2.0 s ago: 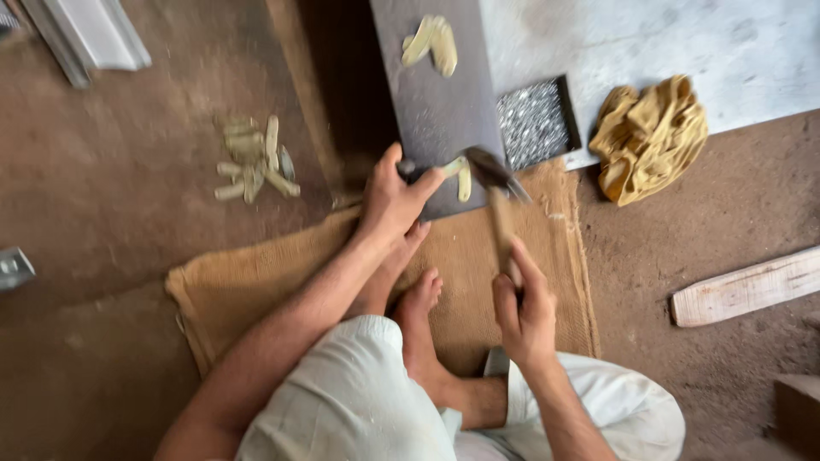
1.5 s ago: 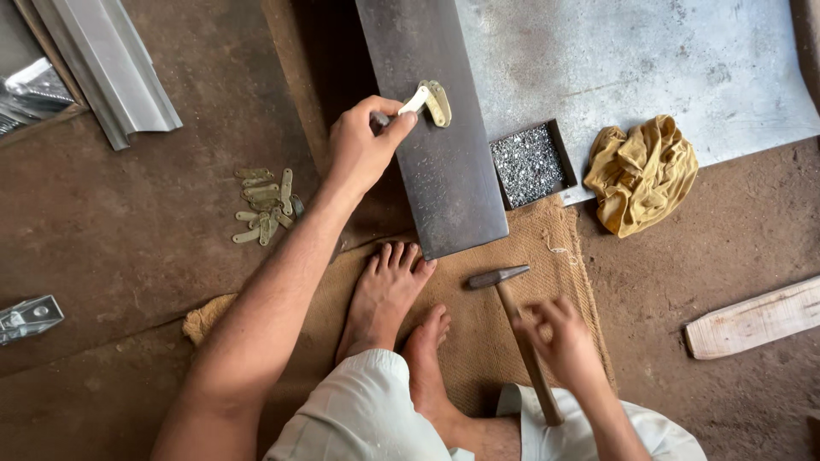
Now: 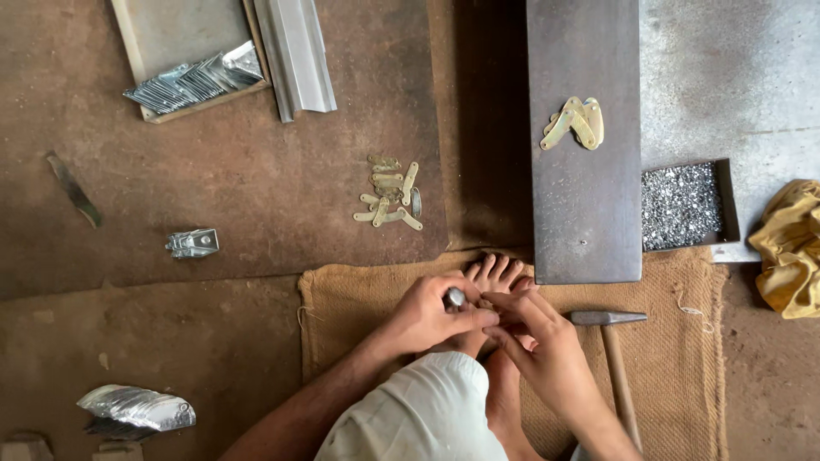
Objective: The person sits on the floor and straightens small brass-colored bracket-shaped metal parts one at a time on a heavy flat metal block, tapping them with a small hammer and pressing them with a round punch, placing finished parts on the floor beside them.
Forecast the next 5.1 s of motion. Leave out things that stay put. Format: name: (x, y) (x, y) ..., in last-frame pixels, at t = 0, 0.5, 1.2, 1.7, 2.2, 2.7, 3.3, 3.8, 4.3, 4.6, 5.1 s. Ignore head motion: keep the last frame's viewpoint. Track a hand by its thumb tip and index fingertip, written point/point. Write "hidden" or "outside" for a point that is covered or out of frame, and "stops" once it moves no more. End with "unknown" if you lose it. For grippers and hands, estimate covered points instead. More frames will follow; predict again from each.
small wooden-handled hammer: (618, 371) (618, 371) (618, 371) (618, 371) (724, 405) (670, 339) (632, 286) (629, 287) (640, 350) (644, 351) (638, 327)
round steel punch: (454, 298) (361, 226) (522, 220) (582, 195) (598, 240) (487, 182) (521, 192) (519, 202) (501, 248) (526, 239) (529, 230)
flat brass link: (487, 305) (597, 269) (592, 262) (599, 262) stops
flat brass link: hidden hidden (564, 223) (568, 218) (572, 212) (572, 212) (565, 216) (568, 212) (556, 250) (578, 251) (584, 246)
left hand: (488, 323)/(477, 306) (378, 225)/(364, 225) (553, 223)/(544, 215) (583, 216)/(595, 200) (592, 250)/(611, 230) (536, 197)/(508, 178) (550, 214)/(524, 199) (548, 214)/(527, 201) (538, 256)/(525, 250) (563, 257)/(546, 246) (571, 249)/(545, 230)
right hand: (491, 336)/(494, 299) (593, 279)/(606, 271) (582, 266)/(596, 251) (604, 309)/(658, 283) (648, 424)/(668, 416) (645, 409)/(647, 433) (618, 346)/(620, 371) (619, 339)/(615, 359) (631, 403)/(610, 387) (638, 420)/(625, 395) (628, 387)/(645, 349)

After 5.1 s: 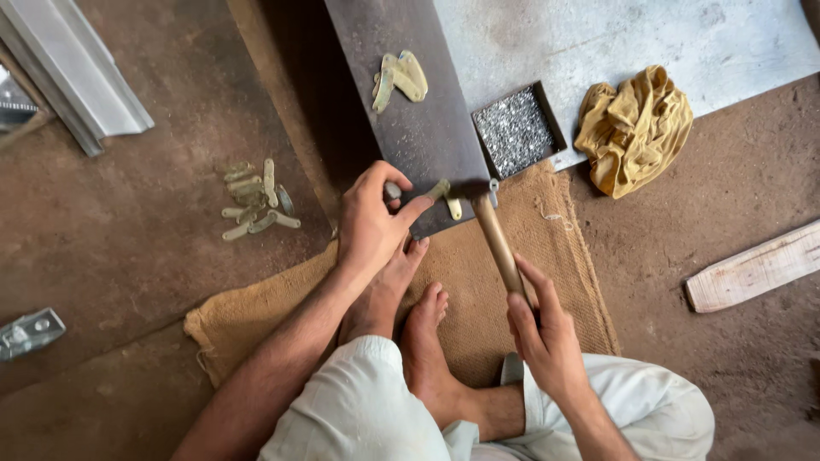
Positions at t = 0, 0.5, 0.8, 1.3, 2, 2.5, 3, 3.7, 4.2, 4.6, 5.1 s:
small wooden-handled hammer: (497, 246) (538, 271) (554, 291) (511, 248) (510, 258) (488, 235) (498, 232) (512, 226) (493, 246) (501, 237) (486, 232)
round steel punch: (391, 192) (446, 174) (447, 178) (445, 176) (389, 194) (390, 193) (392, 192) stops
left hand: (432, 198)/(405, 188) (450, 191)/(459, 168) (445, 189)/(450, 166) (449, 191)/(450, 168) (421, 193)/(414, 188) (422, 192)/(411, 182) (425, 192)/(413, 179) (425, 191)/(406, 194) (430, 187)/(410, 192) (435, 187)/(417, 183) (427, 190)/(409, 192)
right hand: (513, 298)/(518, 262) (552, 341)/(547, 305) (565, 357)/(572, 308) (533, 310)/(536, 266) (527, 327)/(533, 281) (504, 292)/(512, 252) (503, 293)/(514, 254) (520, 288)/(539, 246) (517, 287)/(525, 250) (501, 288)/(521, 253) (508, 291)/(518, 256)

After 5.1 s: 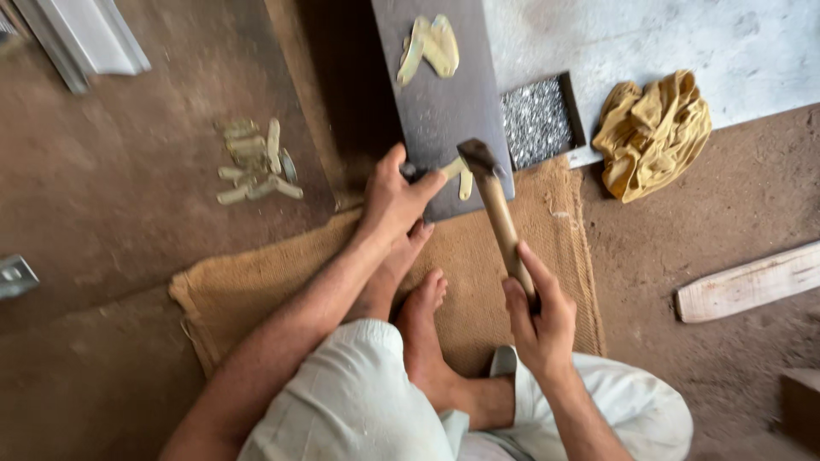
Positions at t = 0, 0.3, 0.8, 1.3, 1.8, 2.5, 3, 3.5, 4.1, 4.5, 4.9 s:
small wooden-handled hammer: (501, 223) (511, 256) (514, 292) (509, 294) (517, 310) stops
round steel punch: (407, 169) (399, 177) (365, 73) (381, 23) (396, 48) (189, 171) (226, 164) (301, 227) (375, 249) (365, 234) (353, 217)
flat brass link: (465, 182) (454, 185) (427, 73) (427, 56) (443, 52) (444, 29) stops
flat brass link: (454, 168) (439, 172) (405, 63) (410, 39) (417, 43) (416, 22) stops
flat brass link: hidden hidden hidden hidden hidden hidden hidden (347, 204) (431, 238) (446, 268) (467, 192)
flat brass link: hidden hidden hidden hidden hidden hidden hidden hidden (417, 240) (437, 279) (384, 205)
left hand: (440, 172)/(420, 172) (428, 184)/(411, 181) (406, 85)/(380, 50) (414, 57)/(398, 20) (423, 51)/(404, 11) (216, 153)/(205, 148) (246, 147)/(233, 131) (345, 228)/(342, 220) (415, 255)/(405, 243) (424, 269)/(419, 259) (392, 216)/(384, 209)
right hand: (510, 285)/(526, 251) (513, 308)/(529, 270) (497, 323)/(500, 320) (500, 303)/(516, 290) (512, 138)/(513, 120) (468, 154)/(476, 146) (441, 230)/(453, 206) (407, 240)/(391, 218) (468, 231)/(433, 230) (458, 274)/(448, 255) (469, 199)/(475, 183)

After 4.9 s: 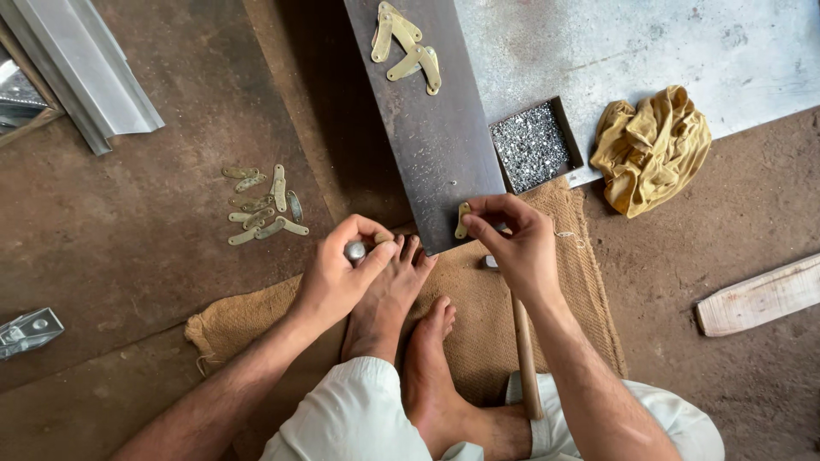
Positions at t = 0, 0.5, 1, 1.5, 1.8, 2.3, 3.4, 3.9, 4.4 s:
small wooden-handled hammer: (521, 324) (521, 324) (521, 324) (532, 257) (534, 258) (491, 214) (534, 256) (500, 250) (516, 265)
round steel punch: (355, 251) (383, 187) (455, 156) (461, 175) (403, 140) (390, 179) (409, 187) (413, 182) (378, 162)
flat brass link: (463, 220) (456, 199) stops
flat brass link: (383, 238) (420, 186) (419, 185) (419, 184) (418, 183) (430, 173) (448, 187) (449, 185) (443, 189)
left hand: (392, 247)/(384, 241) (428, 194)/(399, 177) (456, 175)/(464, 149) (459, 185)/(466, 157) (402, 157)/(406, 135) (424, 184)/(409, 182) (439, 192)/(426, 187) (445, 189)/(426, 186) (436, 155)/(413, 153)
right hand: (467, 225)/(473, 209) (457, 202)/(461, 182) (507, 307)/(541, 290) (524, 314)/(540, 314) (528, 325)/(543, 343) (492, 272)/(510, 286) (533, 318)/(533, 335) (506, 302)/(519, 316) (516, 315)/(524, 333)

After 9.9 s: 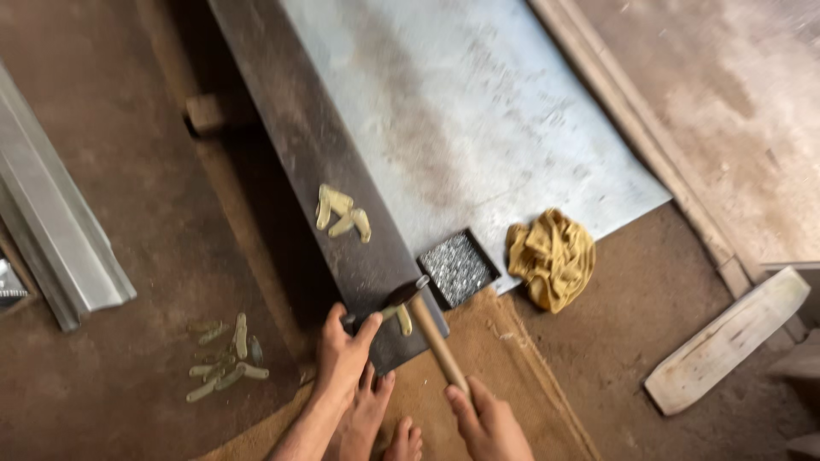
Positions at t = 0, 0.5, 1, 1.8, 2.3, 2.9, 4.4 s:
small wooden-handled hammer: (433, 336) (448, 352) (450, 342) (465, 425) stops
round steel punch: (348, 320) (349, 319) (349, 320) (319, 220) (227, 293) (199, 372) (247, 390)
flat brass link: (405, 320) (405, 320) (405, 320) (360, 218) (357, 211) stops
flat brass link: (388, 311) (390, 311) (390, 309) (341, 205) (348, 193) stops
left hand: (379, 312)/(366, 306) (376, 316)/(362, 310) (376, 315)/(364, 317) (347, 211)/(322, 190) (266, 273)/(246, 261) (215, 361)/(205, 350) (272, 382)/(257, 383)
right hand: (453, 382)/(458, 392) (468, 401)/(483, 411) (473, 399)/(475, 417) (459, 290)/(461, 274) (456, 274)/(451, 254) (402, 316)/(404, 299) (405, 321)/(409, 305)

